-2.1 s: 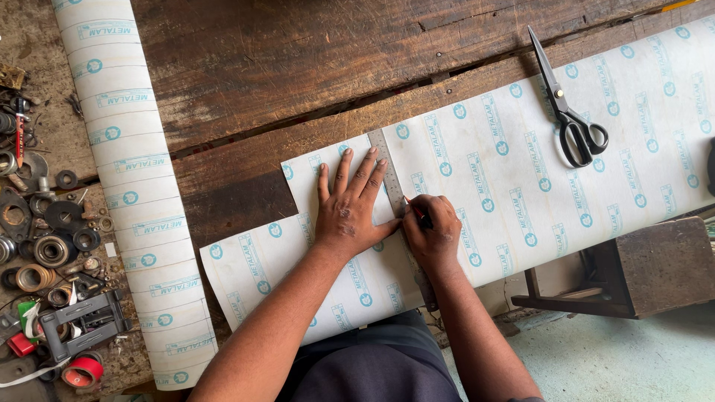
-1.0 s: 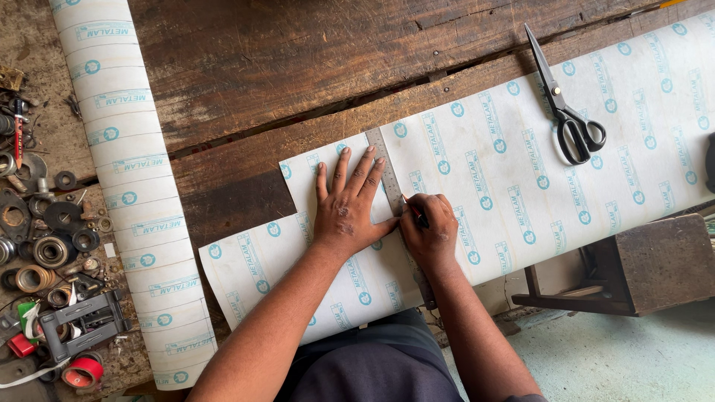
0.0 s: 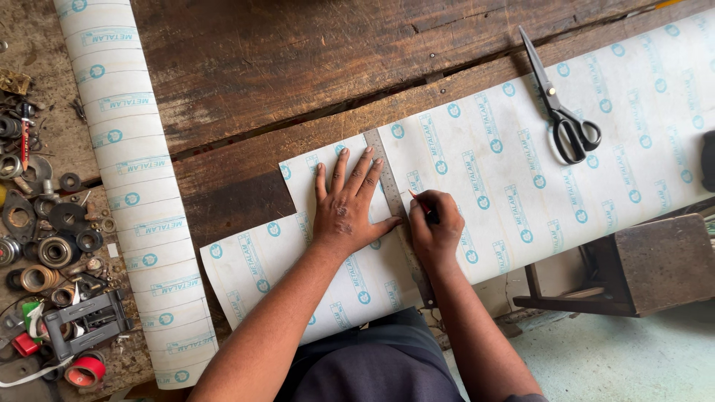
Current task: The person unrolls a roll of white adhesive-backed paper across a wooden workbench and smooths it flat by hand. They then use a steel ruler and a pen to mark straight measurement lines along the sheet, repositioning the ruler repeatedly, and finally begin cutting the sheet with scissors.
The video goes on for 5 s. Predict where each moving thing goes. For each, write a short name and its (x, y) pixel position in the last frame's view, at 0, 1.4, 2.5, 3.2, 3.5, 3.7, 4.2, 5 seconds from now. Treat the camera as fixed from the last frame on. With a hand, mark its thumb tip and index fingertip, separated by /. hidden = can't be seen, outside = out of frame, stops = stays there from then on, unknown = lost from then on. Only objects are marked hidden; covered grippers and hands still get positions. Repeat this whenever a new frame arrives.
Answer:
steel ruler: (399, 218) (400, 213) (398, 211) (396, 208) (397, 210) (410, 205) (465, 191) (464, 196)
red pen: (421, 204) (410, 187) (406, 184) (405, 181) (404, 183) (416, 182) (476, 170) (480, 173)
left hand: (399, 223)/(378, 162) (258, 266)/(245, 277) (255, 265)/(243, 275) (255, 262)/(242, 274) (255, 263)/(243, 273) (257, 262)/(243, 271) (284, 253)/(273, 253) (461, 187)/(448, 133)
right hand: (417, 203)/(422, 199) (394, 212)/(396, 195) (392, 211)/(395, 194) (391, 209)/(393, 193) (389, 211)/(394, 195) (404, 206)/(405, 193) (459, 194)/(461, 178) (471, 202)/(470, 185)

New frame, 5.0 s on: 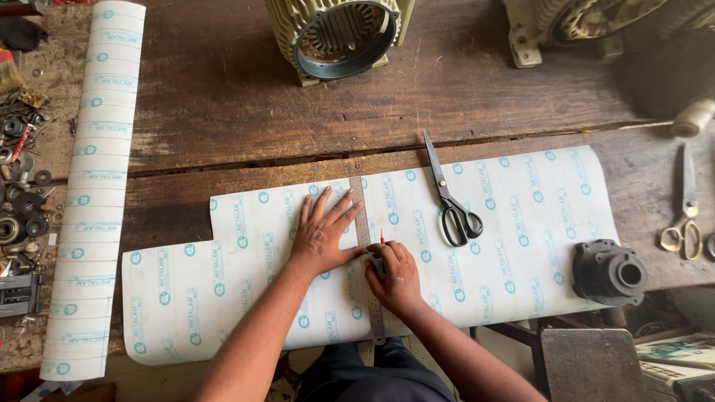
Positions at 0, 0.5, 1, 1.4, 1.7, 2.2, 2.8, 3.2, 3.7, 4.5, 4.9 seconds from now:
red pen: (382, 241) (396, 242) (399, 246) (398, 247) (400, 248) (392, 253) (384, 254) (383, 253) (381, 254) (382, 255) (479, 214)
right hand: (371, 265)/(371, 250) (373, 264)/(382, 248) (376, 268)/(385, 250) (375, 268)/(384, 252) (379, 267)/(387, 252) (387, 251)/(387, 247) (377, 252)/(381, 248) (377, 253)/(381, 248) (377, 252)/(380, 248) (379, 252)/(382, 248) (437, 231)/(469, 213)

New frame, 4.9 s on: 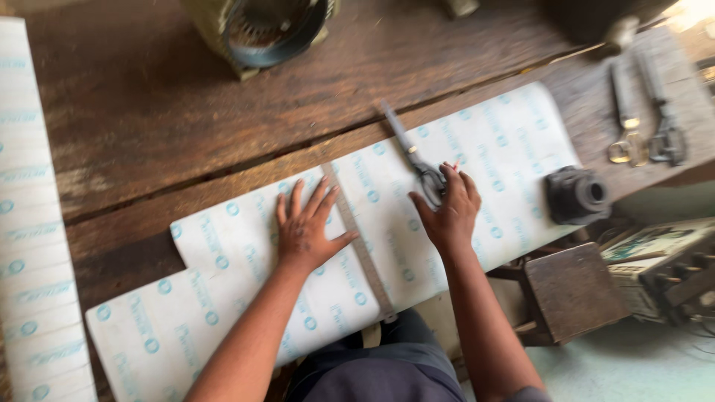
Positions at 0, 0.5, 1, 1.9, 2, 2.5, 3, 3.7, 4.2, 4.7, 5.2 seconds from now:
steel ruler: (357, 240) (346, 242) (346, 238) (411, 220) stops
red pen: (454, 169) hidden hidden (472, 172) (472, 172) (474, 176) (475, 175) (426, 207) stops
black-handled scissors: (419, 162) (550, 135) (602, 136) stops
left hand: (358, 236)/(334, 189) (346, 234)/(326, 187) (347, 231)/(322, 183) (412, 225)/(388, 172) (415, 227)/(389, 174) (419, 230)/(391, 172) (420, 230)/(391, 172) (412, 226)/(390, 171) stops
right hand: (418, 196)/(443, 169) (535, 159)/(559, 130) (508, 176)/(503, 165) (459, 195)/(461, 178) (461, 197)/(462, 180) (462, 200)/(463, 183) (465, 198)/(465, 182) (423, 207)/(427, 202) stops

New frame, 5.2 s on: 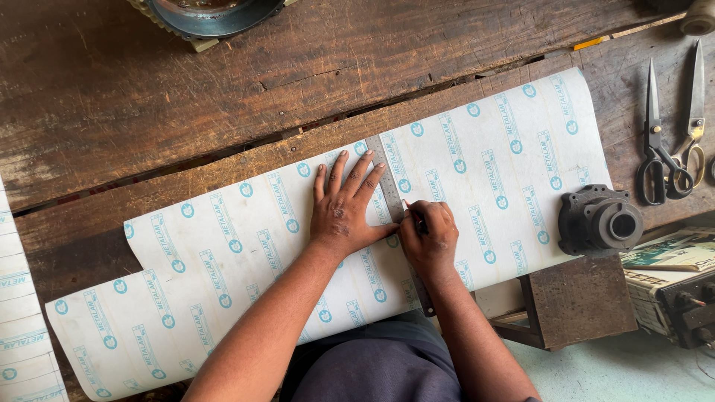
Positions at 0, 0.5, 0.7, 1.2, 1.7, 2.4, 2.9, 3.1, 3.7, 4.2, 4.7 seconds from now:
steel ruler: (401, 224) (401, 224) (401, 223) (470, 203) stops
red pen: (414, 214) (422, 210) (467, 191) (504, 174) (499, 181) (500, 186) (486, 186) stops
left hand: (400, 231)/(381, 166) (400, 230)/(379, 165) (402, 226)/(380, 159) (469, 205)/(449, 141) (468, 205)/(449, 142) (468, 212)/(449, 147) (468, 207)/(449, 141) stops
right hand: (410, 213)/(413, 210) (419, 210)/(423, 206) (464, 191)/(470, 187) (500, 175)/(501, 171) (496, 182)/(499, 178) (497, 189)/(500, 185) (483, 186)/(486, 182) (481, 186)/(484, 181) stops

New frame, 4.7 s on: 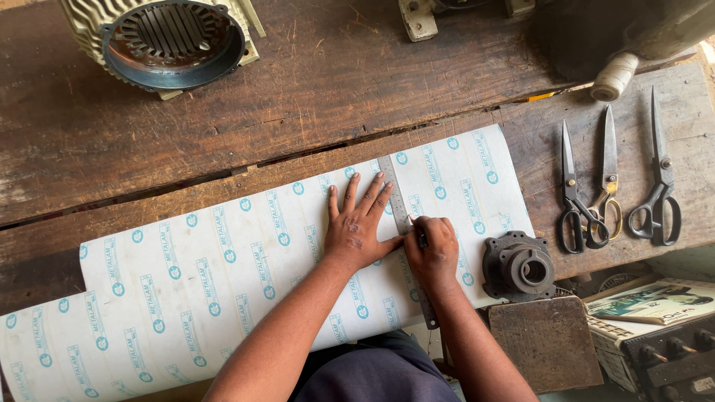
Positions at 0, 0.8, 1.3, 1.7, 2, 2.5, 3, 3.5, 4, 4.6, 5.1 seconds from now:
steel ruler: (408, 241) (429, 234) (464, 220) (470, 226) (471, 219) (474, 226) stops
red pen: (419, 229) (445, 208) (475, 204) (480, 211) (484, 207) (487, 214) (494, 215) (489, 215) stops
left hand: (405, 245)/(389, 184) (427, 230)/(407, 176) (459, 216)/(444, 161) (466, 225)/(449, 169) (470, 220)/(454, 161) (473, 227)/(454, 167) stops
right hand: (414, 228)/(417, 225) (444, 210)/(446, 206) (472, 206)/(471, 202) (484, 215)/(482, 212) (487, 208)/(485, 205) (488, 215)/(485, 211) (492, 218)/(492, 211) (486, 216)/(490, 212) (484, 210)/(488, 205) stops

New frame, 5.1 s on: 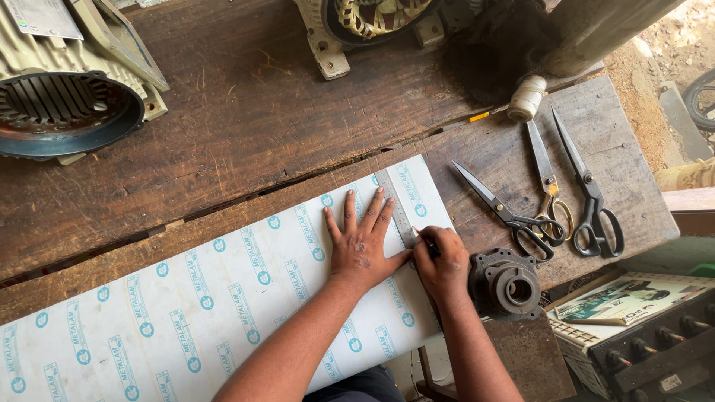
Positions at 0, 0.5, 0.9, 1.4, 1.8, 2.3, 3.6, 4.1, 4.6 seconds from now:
steel ruler: (413, 254) (412, 254) (394, 260) (209, 336) (101, 340) (107, 340) (117, 347) (124, 352) (125, 355)
red pen: (425, 239) (433, 231) (415, 257) (220, 338) (160, 369) (167, 372) (177, 391) (180, 399) (181, 401)
left hand: (413, 257)/(389, 199) (410, 253)/(388, 198) (391, 248)/(392, 212) (216, 330)/(231, 294) (92, 359)/(126, 333) (108, 343)/(142, 326) (60, 375)/(137, 340) (61, 381)/(139, 345) (57, 388)/(137, 350)
right hand: (422, 240)/(423, 234) (431, 231)/(434, 228) (400, 280)/(405, 260) (211, 368)/(209, 347) outside/(149, 381) outside/(157, 379) outside/(163, 385) outside/(165, 388) outside/(167, 391)

